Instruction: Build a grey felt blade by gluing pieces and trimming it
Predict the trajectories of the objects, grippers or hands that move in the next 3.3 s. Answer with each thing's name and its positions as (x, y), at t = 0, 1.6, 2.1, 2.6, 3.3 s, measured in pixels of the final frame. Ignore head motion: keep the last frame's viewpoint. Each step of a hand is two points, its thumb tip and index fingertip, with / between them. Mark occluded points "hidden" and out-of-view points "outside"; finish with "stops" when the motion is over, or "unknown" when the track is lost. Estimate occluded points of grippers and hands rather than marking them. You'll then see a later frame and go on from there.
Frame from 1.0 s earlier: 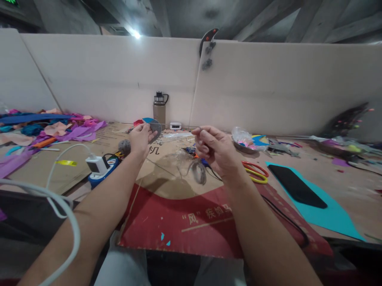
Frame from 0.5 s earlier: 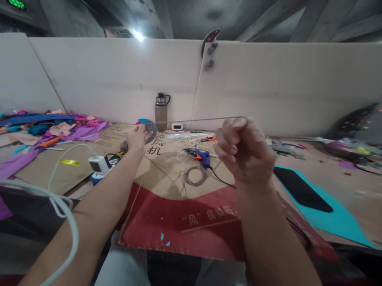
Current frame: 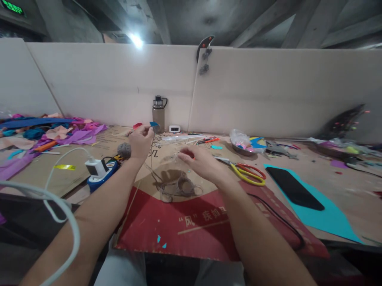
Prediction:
teal curved blade wrapped in grey yarn: (155, 128) (169, 136) stops
blue hot glue gun: hidden (194, 156) (204, 135) (190, 136) (187, 138)
left hand: (152, 129)/(153, 128) (162, 131)/(160, 133) (159, 132)/(159, 133) (162, 133)/(161, 135) (164, 133)/(163, 135)
right hand: (178, 154)/(178, 158) (195, 163)/(197, 163) (201, 149)/(202, 142) (185, 145)/(184, 141) (182, 147)/(183, 139)

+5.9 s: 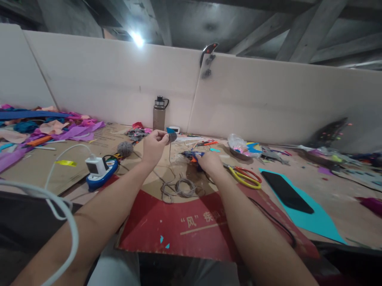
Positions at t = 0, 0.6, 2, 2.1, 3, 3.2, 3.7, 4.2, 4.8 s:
teal curved blade wrapped in grey yarn: (172, 136) (178, 140) (184, 146) stops
left hand: (169, 135)/(168, 136) (176, 140)/(175, 140) (181, 142)/(179, 142) (182, 142)/(180, 142) (180, 141)/(179, 141) stops

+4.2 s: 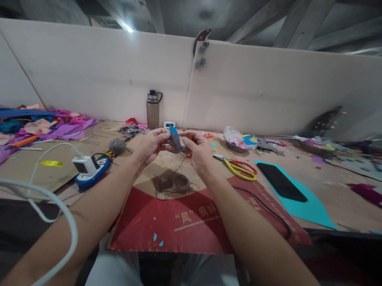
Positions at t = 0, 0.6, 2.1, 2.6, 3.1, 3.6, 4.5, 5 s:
teal curved blade wrapped in grey yarn: (175, 141) (175, 139) (174, 135) (179, 135) (179, 138) (172, 136) (157, 128) (162, 134)
left hand: (172, 134)/(170, 136) (171, 134)/(172, 135) (176, 135)/(177, 135) (178, 136)/(182, 135) (178, 135)/(180, 134) (170, 131)/(169, 133) (149, 121)/(148, 122) (154, 126)/(153, 127)

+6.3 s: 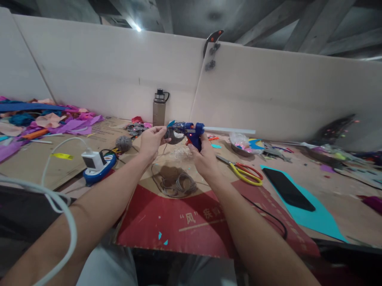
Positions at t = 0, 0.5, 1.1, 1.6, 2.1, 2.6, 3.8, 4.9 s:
teal curved blade wrapped in grey yarn: (173, 137) (171, 135) (171, 135) (170, 134) (169, 130) (175, 131) (181, 139) (182, 145)
blue hot glue gun: (194, 132) (196, 131) (196, 131) (203, 133) (199, 156) (206, 158) stops
left hand: (168, 126)/(167, 130) (167, 126)/(166, 129) (167, 126)/(166, 129) (164, 126)/(163, 129) (165, 125)/(165, 126) (170, 129)/(171, 129) (178, 132)/(178, 133) (182, 139)/(183, 132)
right hand: (190, 144)/(191, 129) (191, 143)/(194, 127) (191, 143)/(193, 128) (199, 141)/(199, 137) (202, 149)/(207, 150) (174, 137)/(177, 138) (187, 133)/(185, 136) (185, 136)/(184, 137)

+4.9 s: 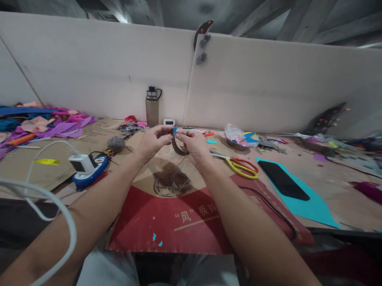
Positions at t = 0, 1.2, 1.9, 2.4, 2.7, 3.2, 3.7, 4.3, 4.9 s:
teal curved blade wrapped in grey yarn: (175, 143) (174, 144) (176, 140) (174, 145) (174, 146) (156, 133) (149, 125) (149, 124) (148, 128)
left hand: (174, 137)/(176, 129) (176, 137)/(178, 135) (155, 124)/(157, 130) (173, 136)/(173, 138) (172, 135)/(171, 139) (153, 123)/(153, 125) (136, 116)/(135, 119) (143, 117)/(144, 118) (143, 120)/(143, 123)
right hand: (177, 133)/(176, 135) (179, 132)/(178, 133) (184, 129)/(182, 131) (178, 136)/(179, 138) (176, 137)/(177, 136) (166, 147)/(171, 136) (165, 150)/(163, 138) (180, 140)/(185, 143) (205, 127)/(201, 136)

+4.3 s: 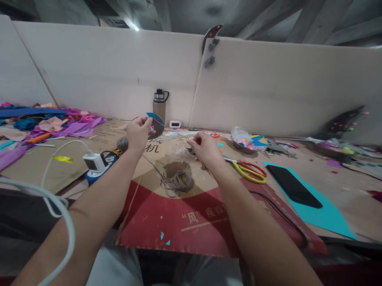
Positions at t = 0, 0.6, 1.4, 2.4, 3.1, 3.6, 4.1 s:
teal curved blade wrapped in grey yarn: (158, 126) (156, 128) (180, 137) (179, 140) (172, 130) (161, 126) (163, 127)
left hand: (152, 118)/(153, 120) (152, 121)/(152, 124) (179, 133)/(177, 135) (178, 134)/(177, 135) (171, 128)/(171, 129) (158, 122)/(157, 124) (160, 123)/(159, 125)
right hand: (187, 141)/(193, 145) (213, 129)/(209, 138) (176, 142)/(186, 130) (188, 139)/(189, 141) (180, 141)/(182, 139) (200, 145)/(203, 151) unknown

